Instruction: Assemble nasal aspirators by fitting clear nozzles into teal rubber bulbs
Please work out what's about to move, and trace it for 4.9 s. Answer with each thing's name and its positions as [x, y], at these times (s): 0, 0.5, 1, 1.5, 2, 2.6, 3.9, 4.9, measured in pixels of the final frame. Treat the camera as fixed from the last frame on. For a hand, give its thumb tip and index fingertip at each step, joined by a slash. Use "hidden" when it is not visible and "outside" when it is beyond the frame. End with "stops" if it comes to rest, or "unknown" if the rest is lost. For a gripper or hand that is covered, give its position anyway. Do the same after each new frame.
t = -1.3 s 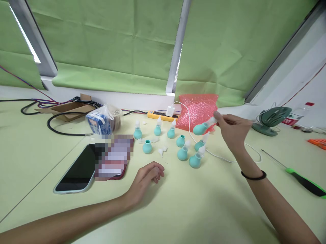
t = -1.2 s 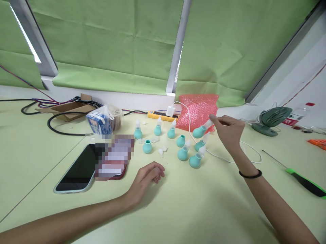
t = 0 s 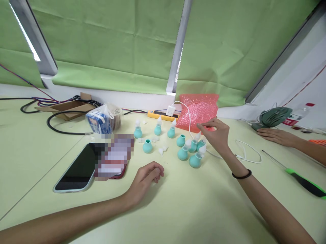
clear plastic nozzle body: [155, 139] [155, 139] [154, 141] [160, 149] [159, 166] [163, 175] stops
left hand: [159, 168]/[164, 174] [159, 168]/[163, 174] [159, 168]/[163, 175] [160, 168]/[157, 157] [162, 169]/[161, 165] [162, 178]/[163, 175] [163, 176]/[165, 173] [164, 174]/[166, 174]
right hand: [200, 124]/[201, 125] [167, 148]/[159, 139] [156, 144]/[152, 144] [163, 151]/[159, 151] [168, 164]/[166, 161] [170, 164]/[167, 163] [169, 168]/[167, 169] [172, 173]/[165, 175]

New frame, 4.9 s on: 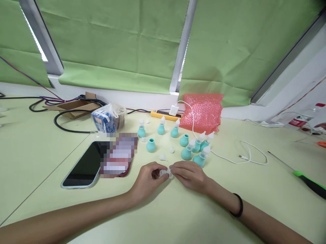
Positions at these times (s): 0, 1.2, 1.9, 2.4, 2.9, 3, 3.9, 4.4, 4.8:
right hand: [177, 172]/[169, 174] [172, 183]/[171, 183] [175, 180]/[171, 175] [175, 179]/[169, 174] [171, 171]/[168, 168] [171, 174]/[169, 173] [171, 179]/[166, 171] [169, 179]/[165, 173] [169, 180]/[165, 174]

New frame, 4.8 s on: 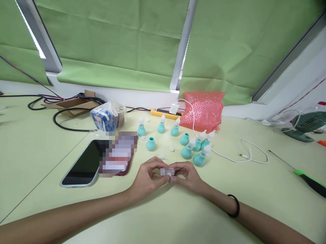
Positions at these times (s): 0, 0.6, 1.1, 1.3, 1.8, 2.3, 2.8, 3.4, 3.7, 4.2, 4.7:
teal rubber bulb: [184, 140] [184, 140] [184, 140] [184, 140] [184, 140] [184, 140] [184, 140] [186, 129] [178, 142] [170, 171] [168, 173]
clear plastic nozzle body: [167, 172] [168, 172] [169, 175] [168, 176] [169, 176] [168, 174] [166, 170] [165, 170] [162, 164] [165, 162] [167, 164]
left hand: [171, 176]/[172, 169] [171, 179]/[173, 170] [173, 179]/[174, 174] [171, 181]/[175, 176] [171, 179]/[175, 174] [170, 177]/[173, 172] [167, 174]/[169, 166] [169, 174]/[168, 169] [165, 168]/[166, 163] [168, 167]/[171, 159] [174, 178]/[175, 161]
right hand: [169, 179]/[165, 173] [170, 177]/[167, 173] [171, 175]/[170, 181] [171, 175]/[170, 181] [171, 172]/[171, 179] [170, 171]/[168, 174] [190, 127]/[189, 125] [191, 128]/[189, 130] [187, 145]/[184, 143] [172, 165]/[168, 157] [168, 166]/[167, 163]

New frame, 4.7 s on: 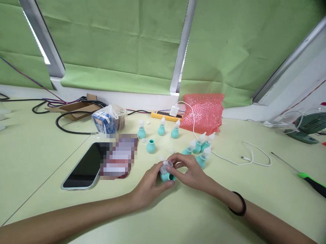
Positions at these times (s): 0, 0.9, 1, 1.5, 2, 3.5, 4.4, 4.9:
teal rubber bulb: [167, 176] [159, 178] [160, 178] [162, 182] [160, 180] [158, 181] [156, 176] [154, 176]
clear plastic nozzle body: [166, 167] [171, 173] [172, 174] [173, 179] [174, 176] [170, 176] [169, 170] [166, 170]
translucent white nozzle tip: [162, 159] [162, 159] [162, 159] [162, 159] [162, 159] [162, 159] [170, 162] [175, 164]
left hand: [174, 181]/[175, 164] [170, 180]/[173, 175] [170, 181]/[173, 178] [169, 183]/[173, 183] [173, 187]/[170, 186] [173, 185]/[172, 182] [169, 174]/[169, 171] [167, 173]/[167, 169]
right hand: [168, 169]/[166, 166] [176, 177]/[176, 180] [174, 179]/[176, 182] [173, 182]/[172, 184] [184, 182]/[175, 171] [172, 184]/[173, 177] [169, 167]/[160, 164] [177, 165]/[175, 162]

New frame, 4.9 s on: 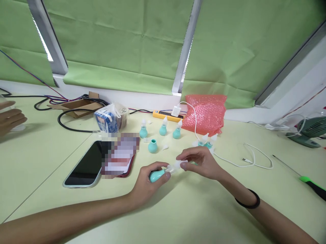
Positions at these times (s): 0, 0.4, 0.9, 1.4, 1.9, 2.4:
teal rubber bulb: [156, 176] [156, 177] [156, 181] [156, 182] [177, 149] [187, 140]
clear plastic nozzle body: [169, 170] [169, 171] [168, 174] [168, 176] [192, 141] [189, 133]
translucent white nozzle tip: [179, 164] [176, 169] [176, 173] [176, 174] [201, 136] [191, 128]
left hand: [170, 174]/[170, 169] [170, 174]/[170, 171] [170, 180]/[170, 174] [169, 181]/[170, 174] [164, 180]/[162, 153] [168, 189]/[176, 186]
right hand: [181, 165]/[178, 162] [181, 170]/[176, 168] [180, 175]/[175, 175] [179, 176]/[174, 175] [202, 133]/[202, 137] [191, 127]/[196, 131]

